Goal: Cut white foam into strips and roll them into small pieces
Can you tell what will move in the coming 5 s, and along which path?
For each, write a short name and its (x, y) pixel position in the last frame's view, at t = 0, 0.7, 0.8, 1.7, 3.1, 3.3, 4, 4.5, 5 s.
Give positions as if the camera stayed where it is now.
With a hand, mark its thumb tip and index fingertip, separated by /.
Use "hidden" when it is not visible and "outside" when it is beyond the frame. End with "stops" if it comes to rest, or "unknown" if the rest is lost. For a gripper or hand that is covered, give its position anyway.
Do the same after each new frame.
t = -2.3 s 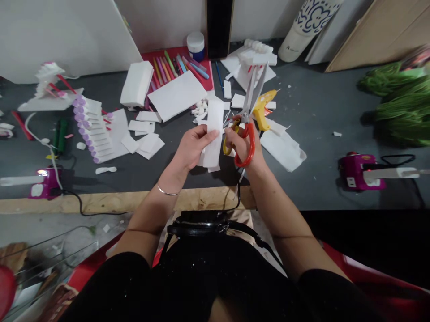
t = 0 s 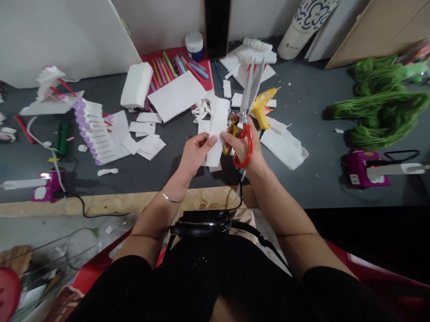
scissors with red and yellow handles: (243, 122) (237, 124) (236, 124) (236, 125) (233, 127) (232, 127) (231, 128) (235, 125) (210, 152)
white foam strip: (217, 132) (213, 137) (212, 138) (211, 139) (203, 127) (206, 127) (205, 130) (203, 126) (168, 111)
left hand: (222, 136)/(212, 146) (222, 122)/(220, 127) (222, 121)/(220, 127) (217, 117)/(216, 122) (209, 110)/(211, 105) (214, 114)/(215, 110) (210, 103)/(213, 105) (212, 124)/(209, 127) (172, 106)/(174, 109)
right hand: (219, 133)/(228, 122) (212, 137)/(224, 126) (212, 137)/(223, 127) (211, 139)/(222, 127) (211, 138)/(221, 130) (210, 138)/(222, 130) (209, 140)/(220, 130) (217, 131)/(224, 127) (213, 154)/(202, 162)

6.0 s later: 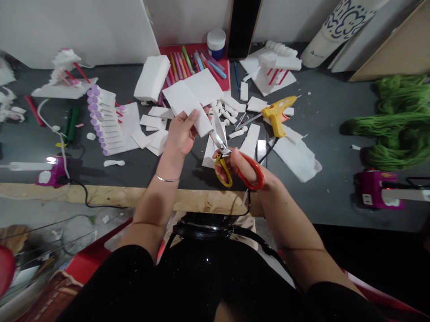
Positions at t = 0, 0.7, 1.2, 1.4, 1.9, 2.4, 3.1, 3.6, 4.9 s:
white foam strip: (188, 107) (188, 106) (188, 106) (189, 106) (188, 107) (193, 111) (199, 114) (201, 117) (205, 120)
left hand: (198, 107)/(200, 107) (198, 104)/(195, 95) (198, 105)/(196, 95) (200, 105)/(196, 96) (199, 107)/(199, 100) (207, 117)/(203, 104) (211, 121)/(207, 114) (214, 129)/(213, 122) (213, 124)/(214, 124)
right hand: (230, 147)/(216, 161) (233, 139)/(211, 158) (236, 140)/(210, 160) (234, 141)/(212, 161) (234, 141)/(209, 159) (233, 142)/(211, 161) (240, 137)/(211, 159) (239, 139)/(209, 158) (239, 139)/(207, 157)

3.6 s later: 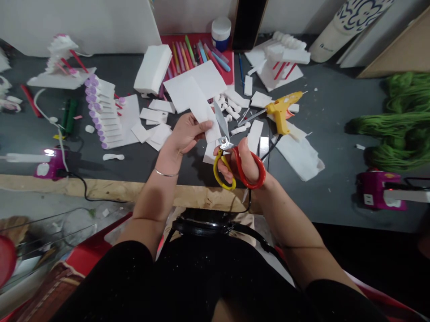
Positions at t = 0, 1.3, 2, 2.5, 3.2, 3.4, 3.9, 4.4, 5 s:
white foam strip: (202, 111) (207, 115) (207, 114) (209, 116) (210, 117) (210, 116) (209, 120) (211, 121) (207, 121)
left hand: (216, 123)/(215, 117) (215, 119)/(216, 119) (215, 118)/(216, 120) (219, 123)/(218, 124) (220, 126)/(220, 128) (220, 123)/(221, 124) (214, 113)/(214, 117) (219, 113)/(218, 120) (209, 106)/(213, 118)
right hand: (241, 134)/(210, 154) (241, 135)/(207, 153) (236, 139)/(217, 155) (239, 138)/(223, 153) (241, 137)/(225, 151) stops

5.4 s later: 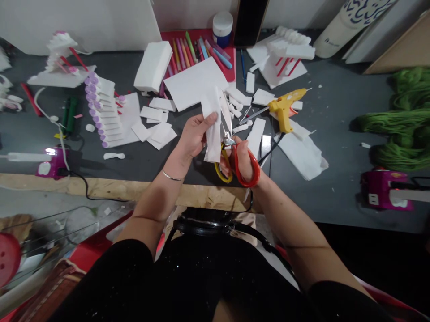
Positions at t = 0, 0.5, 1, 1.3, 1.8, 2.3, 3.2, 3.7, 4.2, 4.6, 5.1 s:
scissors with red and yellow handles: (229, 142) (230, 141) (232, 140) (232, 139) (237, 137) (261, 120) (274, 114) (261, 126) (265, 114) (268, 110) (270, 109)
white foam strip: (212, 124) (213, 125) (215, 127) (215, 128) (218, 130) (216, 129) (209, 130) (206, 131) (197, 130) stops
left hand: (219, 109)/(218, 122) (220, 111)/(220, 122) (223, 114)/(222, 125) (225, 115)/(223, 126) (227, 118)/(223, 129) (227, 117)/(221, 120) unknown
right hand: (243, 139)/(229, 152) (238, 140)/(230, 151) (243, 137)/(231, 150) (245, 137)/(231, 148) (249, 134)/(237, 147) (258, 123)/(256, 128) (256, 122)/(264, 116) (251, 135)/(260, 125) (261, 127)/(266, 111) (265, 121)/(268, 104) (258, 124)/(258, 117)

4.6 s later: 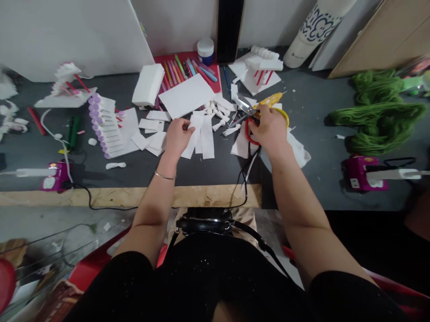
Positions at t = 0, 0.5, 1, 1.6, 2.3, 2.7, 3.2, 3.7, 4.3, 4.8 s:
white foam strip: (208, 138) (208, 138) (209, 134) (221, 145) (213, 161) (216, 162) (213, 163) stops
left hand: (192, 129)/(191, 127) (207, 159)/(208, 156) (209, 154)/(208, 155) (210, 167)/(210, 165) (204, 159)/(203, 162) (206, 156)/(205, 159) (200, 169)/(199, 170) (197, 166)/(194, 169) (195, 166)/(190, 171) (197, 167)/(198, 171)
right hand: (251, 123)/(252, 109) (245, 126)/(244, 121) (223, 143)/(219, 145) (220, 137)/(226, 124) (227, 155)/(227, 156) (224, 154)/(223, 157) (226, 164)/(227, 168) (229, 162)/(230, 165) (230, 162)/(233, 166) (230, 163)/(228, 169)

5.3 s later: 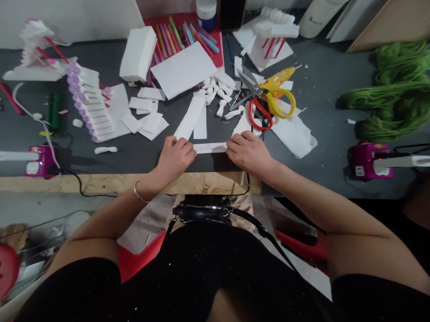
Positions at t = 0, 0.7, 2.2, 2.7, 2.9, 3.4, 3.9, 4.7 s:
left hand: (195, 150)/(192, 160) (194, 150)/(191, 154) (194, 146)/(186, 151) (194, 149)/(190, 154) stops
right hand: (227, 146)/(229, 158) (226, 147)/(229, 153) (231, 144)/(231, 145) (228, 144)/(229, 151) (229, 142)/(228, 150) (228, 143)/(227, 147) (228, 147)/(228, 149) (229, 143)/(230, 152)

